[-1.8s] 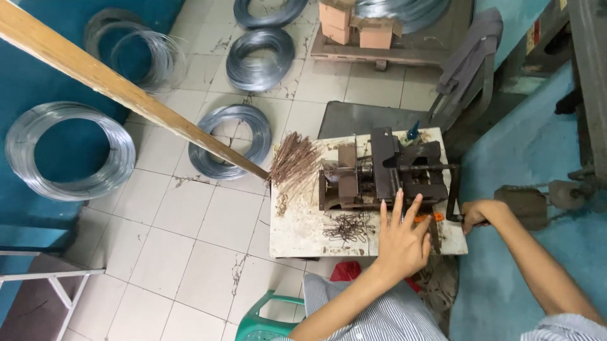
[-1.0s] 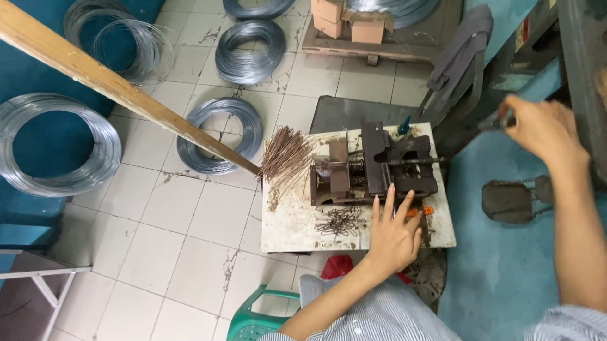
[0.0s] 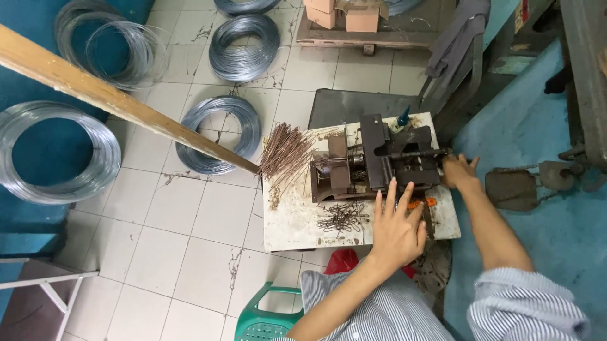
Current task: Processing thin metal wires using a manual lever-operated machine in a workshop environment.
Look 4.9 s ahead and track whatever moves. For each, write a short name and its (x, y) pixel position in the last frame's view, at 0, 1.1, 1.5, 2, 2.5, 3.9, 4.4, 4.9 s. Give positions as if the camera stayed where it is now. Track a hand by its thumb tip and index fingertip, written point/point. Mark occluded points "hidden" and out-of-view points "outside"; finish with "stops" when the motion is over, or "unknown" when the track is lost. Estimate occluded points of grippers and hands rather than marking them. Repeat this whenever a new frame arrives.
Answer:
black metal crank handle: (446, 156) (474, 131) (470, 120) (455, 105) (432, 130) (468, 112) (437, 132) (448, 156)
left hand: (423, 222)/(421, 206) (430, 225)/(426, 202) (420, 228)/(428, 210) (417, 233)/(434, 215) (412, 227)/(424, 216) (420, 229)/(427, 209) (416, 230)/(423, 213) (417, 226)/(425, 206)
right hand: (445, 179)/(442, 159) (510, 129)/(518, 120) (517, 97)/(499, 71) (485, 53)/(494, 32) (445, 127)/(440, 108) (499, 88)/(496, 62) (445, 133)/(447, 103) (436, 185)/(442, 156)

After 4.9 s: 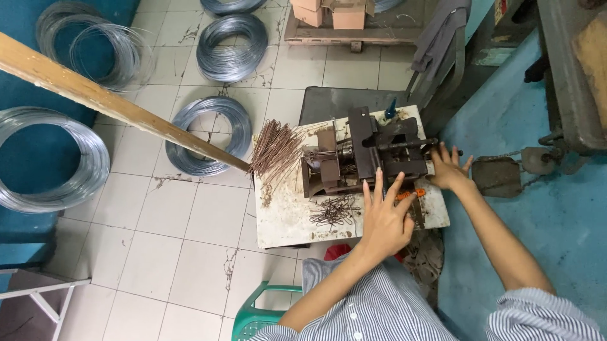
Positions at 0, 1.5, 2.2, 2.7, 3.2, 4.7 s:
black metal crank handle: (436, 148) (444, 150) (444, 150) (430, 148) (448, 148) (455, 141)
black hinged clamp lever: (372, 154) (350, 50) (344, 49) (341, 59) stops
left hand: (406, 216)/(414, 196) (340, 161)/(332, 138) (341, 161)/(332, 139) (337, 145)/(338, 130) (335, 144)/(336, 130) (346, 148)/(346, 149)
right hand: (426, 177)/(431, 148) (342, 39)/(355, 28) (343, 49)/(352, 42) (441, 122)/(427, 134) (422, 134)/(419, 140) (441, 126)/(448, 128)

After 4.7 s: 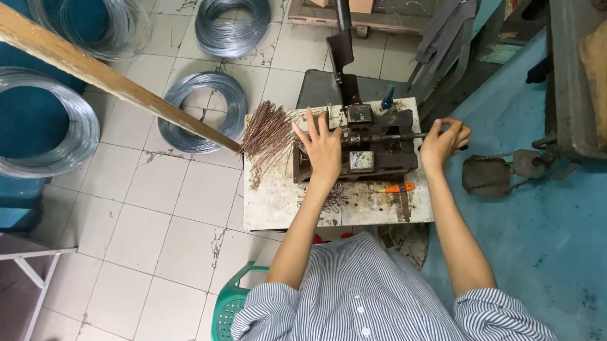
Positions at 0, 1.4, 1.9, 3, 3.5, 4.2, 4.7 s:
black metal crank handle: (450, 138) (440, 140) (445, 142) (430, 126) (429, 109) (428, 114) (437, 137)
left hand: (339, 137)/(339, 138) (332, 142)/(337, 136) (333, 142)/(336, 136) (338, 145)/(335, 138) (334, 145)/(334, 139) (334, 141)/(330, 137) (324, 142)/(327, 139)
right hand: (438, 121)/(445, 124) (429, 125)/(437, 126) (441, 129)/(444, 127) (431, 127)/(426, 122) (427, 130)/(429, 106) (426, 129)/(427, 110) (428, 126)/(424, 122)

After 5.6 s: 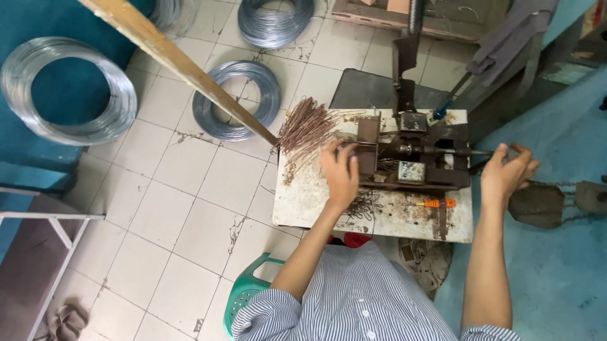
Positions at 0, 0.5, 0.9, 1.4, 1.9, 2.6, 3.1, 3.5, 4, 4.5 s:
thin copper-colored wire: hidden hidden (300, 168) (316, 133) (426, 133) (390, 147) (391, 146) (391, 146) (387, 145) (380, 146)
left hand: (354, 155)/(354, 143) (299, 177)/(296, 172) (299, 176)/(297, 175) (315, 145)/(313, 146) (403, 152)/(399, 153) (365, 150)/(365, 141) (366, 152)/(365, 146) stops
right hand: (505, 147)/(509, 150) (419, 141)/(418, 140) (415, 142)/(413, 140) (414, 141)/(412, 139) (427, 135)/(431, 121) (418, 151)/(418, 152) (417, 149)/(416, 150) (417, 151)/(415, 151) (408, 150)/(407, 151) (389, 152)/(389, 150)

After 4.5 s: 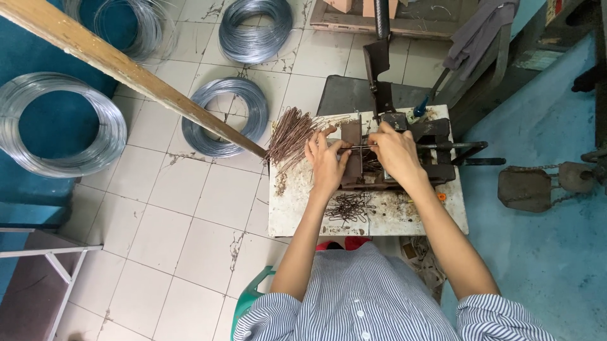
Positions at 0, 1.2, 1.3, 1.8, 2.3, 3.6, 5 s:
thin copper-colored wire: (361, 147) (369, 149) (369, 150) (371, 158) (364, 160) stops
left hand: (350, 154)/(348, 150) (351, 151)/(353, 146) (351, 152)/(352, 147) (373, 180)/(354, 148) (370, 167)/(355, 148) (364, 169)/(358, 141) (367, 171)/(358, 140)
right hand: (371, 152)/(370, 150) (392, 162)/(391, 159) (390, 165)/(392, 162) (382, 183)/(382, 169) (364, 199)/(367, 177) (444, 157)/(480, 152) (468, 142)/(458, 151)

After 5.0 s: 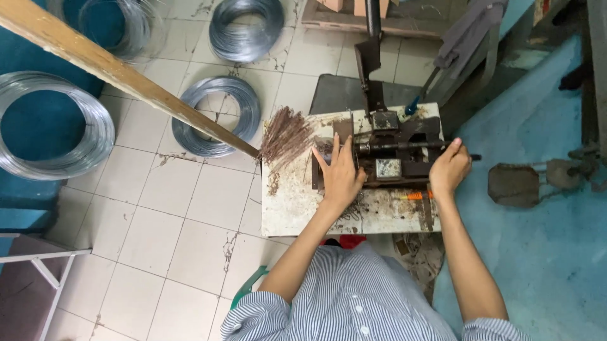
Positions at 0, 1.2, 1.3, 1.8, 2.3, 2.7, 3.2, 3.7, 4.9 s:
black metal crank handle: (459, 152) (462, 154) (460, 152) (460, 153) (461, 152) (450, 150) (447, 171) (486, 150) (448, 170)
black hinged clamp lever: (370, 47) (383, 38) (388, 49) (391, 153) (389, 155) (387, 158) (387, 154) stops
left hand: (360, 169)/(351, 138) (393, 36)/(380, 18) (409, 43)/(396, 28) (426, 236)/(420, 217) (448, 230)/(421, 221) (441, 226)/(420, 221) (440, 218)/(431, 200) (450, 223)/(420, 217) (443, 211)/(442, 185)
right hand: (459, 139)/(449, 148) (461, 144)/(449, 151) (461, 142)/(449, 146) (462, 139)/(451, 147) (461, 141)/(449, 147) (454, 157)/(453, 144) (440, 198)/(446, 195) (511, 168)/(504, 135) (448, 189)/(449, 190)

